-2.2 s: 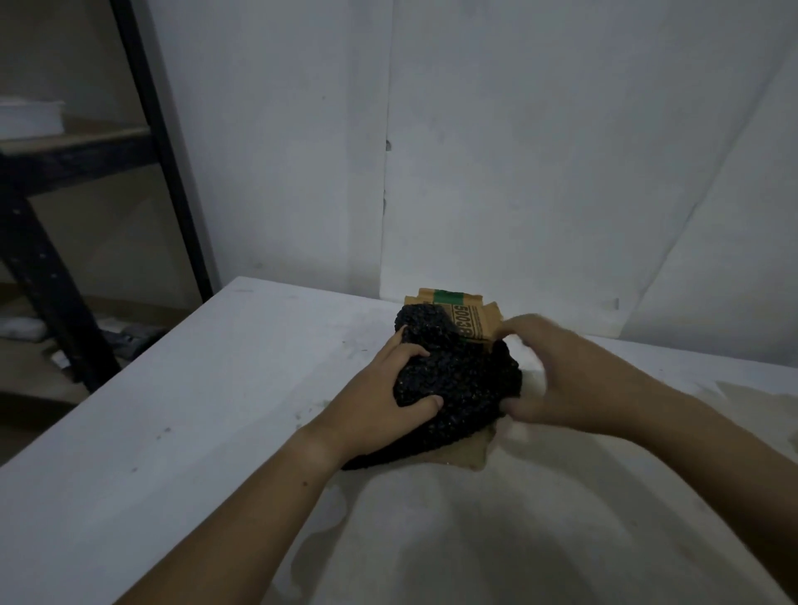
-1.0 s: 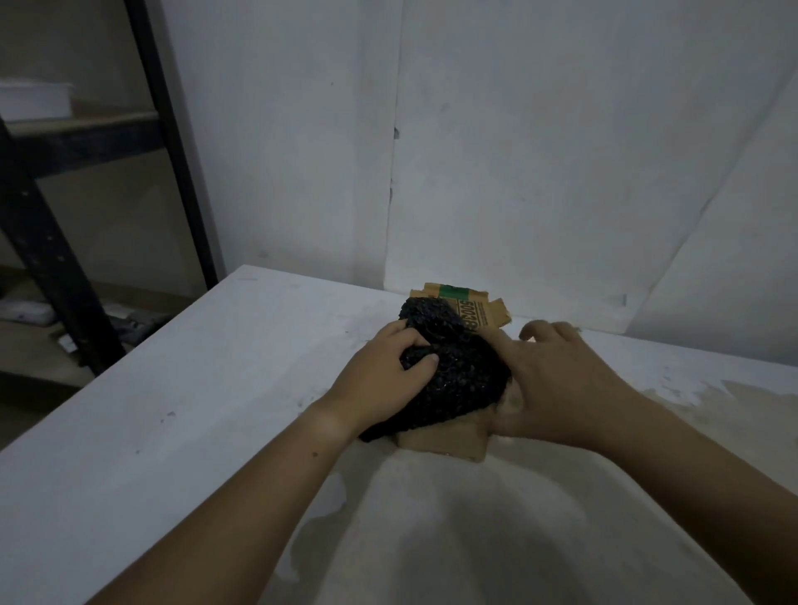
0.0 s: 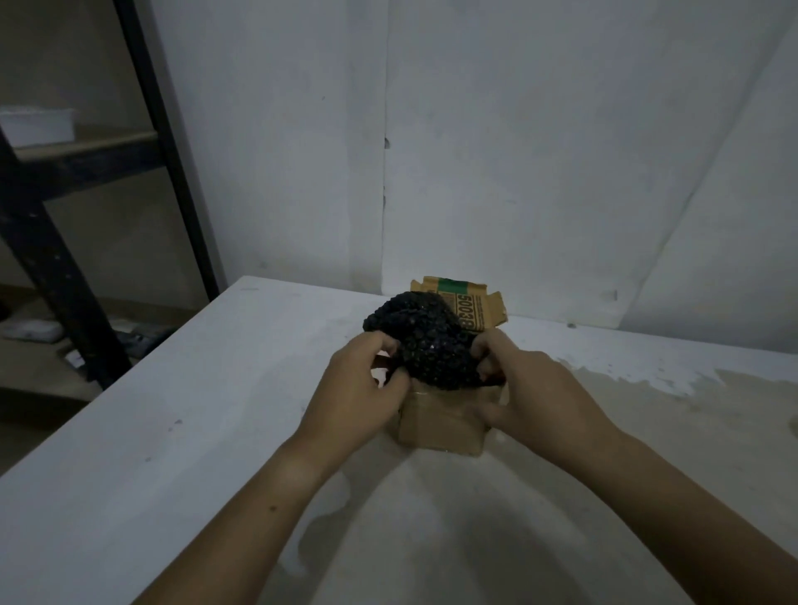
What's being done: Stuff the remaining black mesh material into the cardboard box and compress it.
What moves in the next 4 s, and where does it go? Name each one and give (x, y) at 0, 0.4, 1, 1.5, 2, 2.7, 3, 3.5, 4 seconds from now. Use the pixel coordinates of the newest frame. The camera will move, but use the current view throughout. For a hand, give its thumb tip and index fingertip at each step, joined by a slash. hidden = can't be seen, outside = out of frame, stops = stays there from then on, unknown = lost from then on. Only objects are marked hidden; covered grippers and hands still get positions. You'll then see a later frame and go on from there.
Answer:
black mesh material: (429, 341) (435, 342) (428, 334) (424, 336) (427, 330) (446, 335) (439, 337) (441, 347) (445, 354)
left hand: (405, 362)/(407, 355) (412, 353)/(419, 349) (417, 362)/(414, 356) (424, 379)/(419, 381) (427, 368)/(407, 376) (411, 339)/(417, 326) (413, 342)/(406, 357) (424, 349)/(434, 329) (443, 345)/(426, 353)
right hand: (475, 406)/(469, 367) (476, 397)/(464, 383) (464, 373)/(466, 368) (435, 398)/(441, 380) (450, 415)/(438, 370) (462, 412)/(436, 370) (449, 376)/(443, 346) (437, 359)/(447, 333) (441, 369)/(440, 352)

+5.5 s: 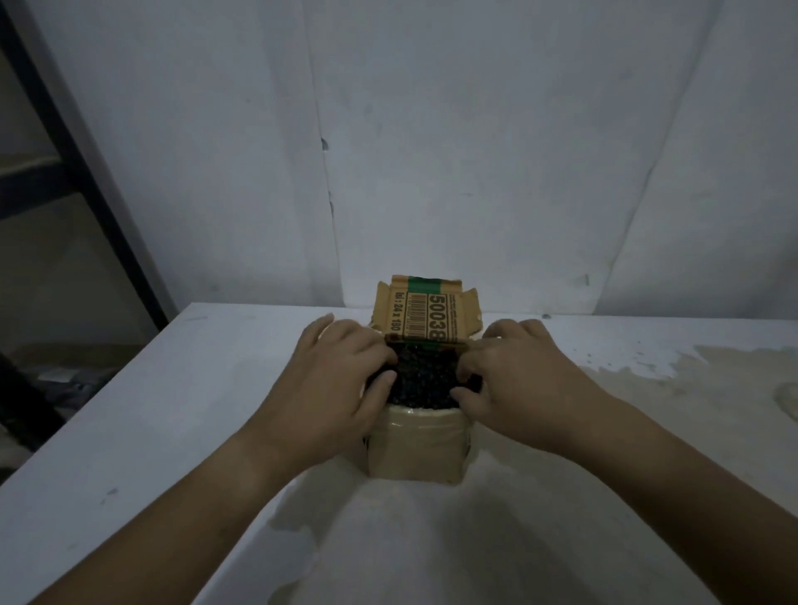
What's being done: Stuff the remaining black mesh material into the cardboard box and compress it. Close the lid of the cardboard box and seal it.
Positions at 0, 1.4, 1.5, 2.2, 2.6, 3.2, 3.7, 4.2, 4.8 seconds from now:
black mesh material: (425, 374) (414, 372) (414, 372) (411, 366) (413, 367) (429, 380) (417, 388) (417, 388) hidden
small cardboard box: (421, 414) (421, 414) (421, 414) (421, 414) (421, 414) (421, 414) (420, 394) (421, 409) (420, 406)
left hand: (388, 368)/(395, 365) (386, 382)/(389, 348) (383, 382)/(389, 349) (392, 365)/(399, 364) (399, 379)/(394, 361) (388, 374)/(407, 357) (364, 330)/(372, 312) (358, 365)/(385, 340) (380, 390)/(390, 361)
right hand: (448, 383)/(460, 382) (410, 376)/(432, 352) (417, 377)/(427, 344) (408, 413)/(384, 402) (405, 423)/(397, 410) (468, 359)/(466, 336) (476, 324)/(478, 319) (476, 371)/(465, 354) (464, 406)/(468, 384)

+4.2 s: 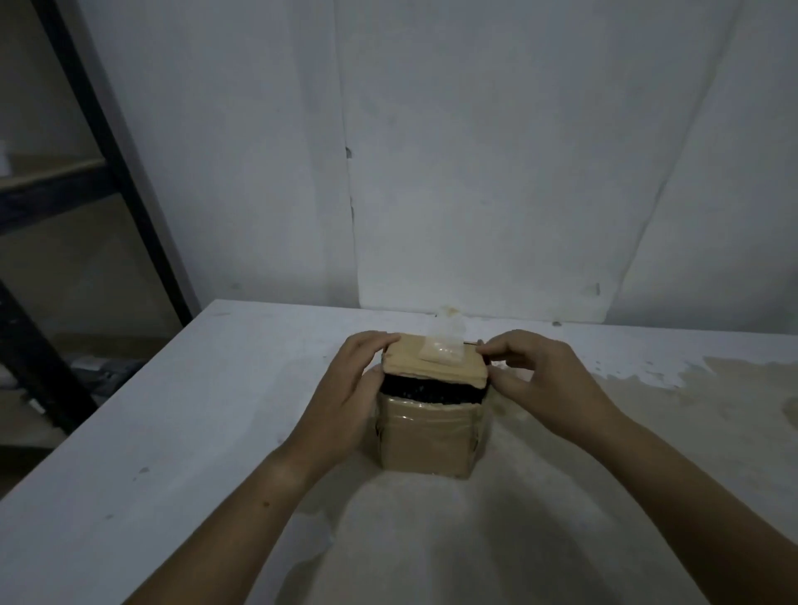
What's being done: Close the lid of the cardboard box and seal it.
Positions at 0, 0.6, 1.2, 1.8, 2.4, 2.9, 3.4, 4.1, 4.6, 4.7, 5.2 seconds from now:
left hand: (376, 360)/(401, 338) (396, 384)/(406, 358) (398, 386)/(408, 350) (401, 389)/(407, 356) (402, 393)/(410, 352) (404, 390)/(415, 355) (421, 391)/(414, 355) (435, 421)/(423, 347) (433, 433)/(426, 350) (433, 434)/(426, 351) (435, 443)/(396, 354)
right hand: (487, 371)/(477, 354) (475, 402)/(479, 382) (450, 414)/(448, 405) (447, 446)/(451, 437) (448, 443)/(445, 432) (451, 442)/(449, 432) (450, 444)/(445, 437) (462, 442)/(461, 430) (436, 431)/(463, 353) (436, 430)/(461, 355) (444, 429)/(474, 360)

